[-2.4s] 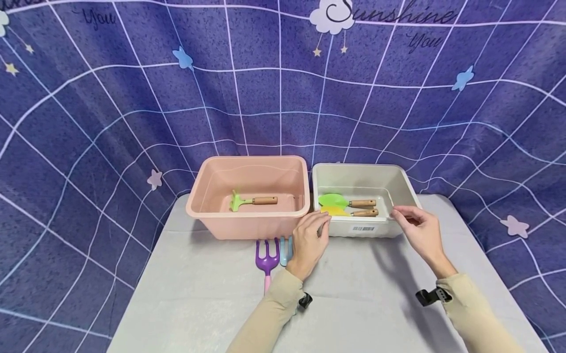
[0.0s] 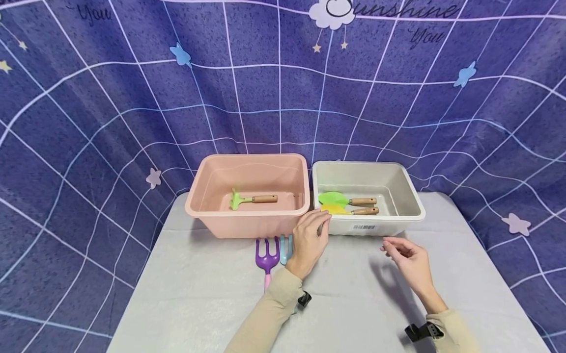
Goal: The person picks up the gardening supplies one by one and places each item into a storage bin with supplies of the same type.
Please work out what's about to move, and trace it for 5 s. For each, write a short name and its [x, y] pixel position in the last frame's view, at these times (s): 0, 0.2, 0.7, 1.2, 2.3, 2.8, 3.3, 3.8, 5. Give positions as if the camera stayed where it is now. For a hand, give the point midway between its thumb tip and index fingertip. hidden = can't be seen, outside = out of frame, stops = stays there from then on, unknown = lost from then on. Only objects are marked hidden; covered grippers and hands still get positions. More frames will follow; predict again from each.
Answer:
left hand: [324, 217] [324, 217] [324, 217] [324, 222] [320, 242] [315, 244] [313, 245] [302, 243] [281, 238]
right hand: [378, 242] [378, 243] [373, 247] [371, 250] [364, 260] [359, 264] [352, 263] [348, 259] [324, 268]

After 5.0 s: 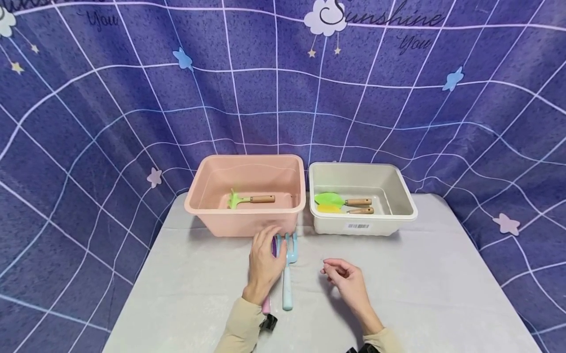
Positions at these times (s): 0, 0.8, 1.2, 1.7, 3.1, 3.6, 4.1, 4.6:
light blue garden hand rake: [287, 270] [287, 270] [287, 270] [287, 270] [294, 273] [306, 267] [313, 262] [315, 256]
left hand: [277, 235] [272, 233] [271, 232] [266, 230] [233, 212] stops
right hand: [319, 265] [304, 273] [297, 277] [287, 283] [292, 295] [314, 286] [324, 279] [328, 265]

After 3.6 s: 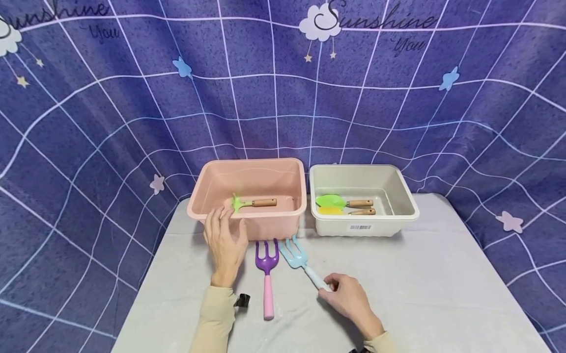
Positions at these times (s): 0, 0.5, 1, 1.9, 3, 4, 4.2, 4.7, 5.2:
light blue garden hand rake: [306, 268] [312, 265] [315, 260] [317, 259] [315, 259] stops
right hand: [317, 288] [327, 281] [330, 266] stops

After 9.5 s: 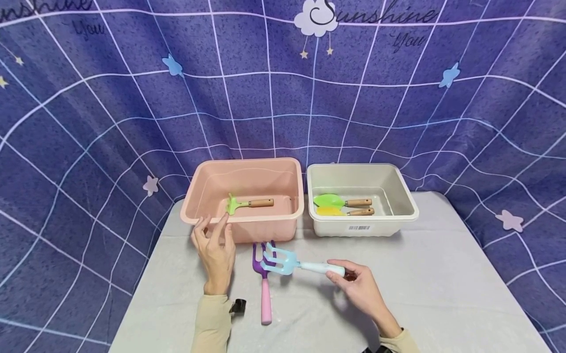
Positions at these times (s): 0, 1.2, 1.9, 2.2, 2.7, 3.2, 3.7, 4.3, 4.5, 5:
light blue garden hand rake: [302, 265] [299, 264] [297, 263] [297, 262] [296, 262] [295, 259] [296, 255] [297, 253] [299, 251] [297, 249]
right hand: [321, 269] [319, 266] [317, 266] [317, 265] [317, 264] [317, 261] [318, 258] [319, 258] stops

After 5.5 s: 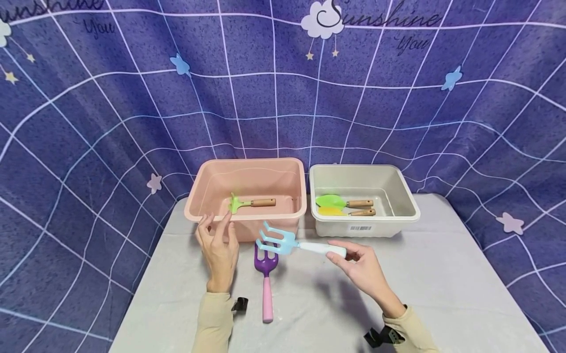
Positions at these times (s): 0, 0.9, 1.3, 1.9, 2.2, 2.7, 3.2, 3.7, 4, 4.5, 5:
light blue garden hand rake: [300, 245] [303, 239] [305, 236] [304, 235] [306, 233] [304, 232] [303, 228] [301, 226] [298, 225] [295, 221] [295, 219]
right hand: [323, 249] [327, 246] [328, 244] [327, 242] [329, 241] [326, 238] [325, 235] [324, 232] [321, 232] [319, 227] [319, 224]

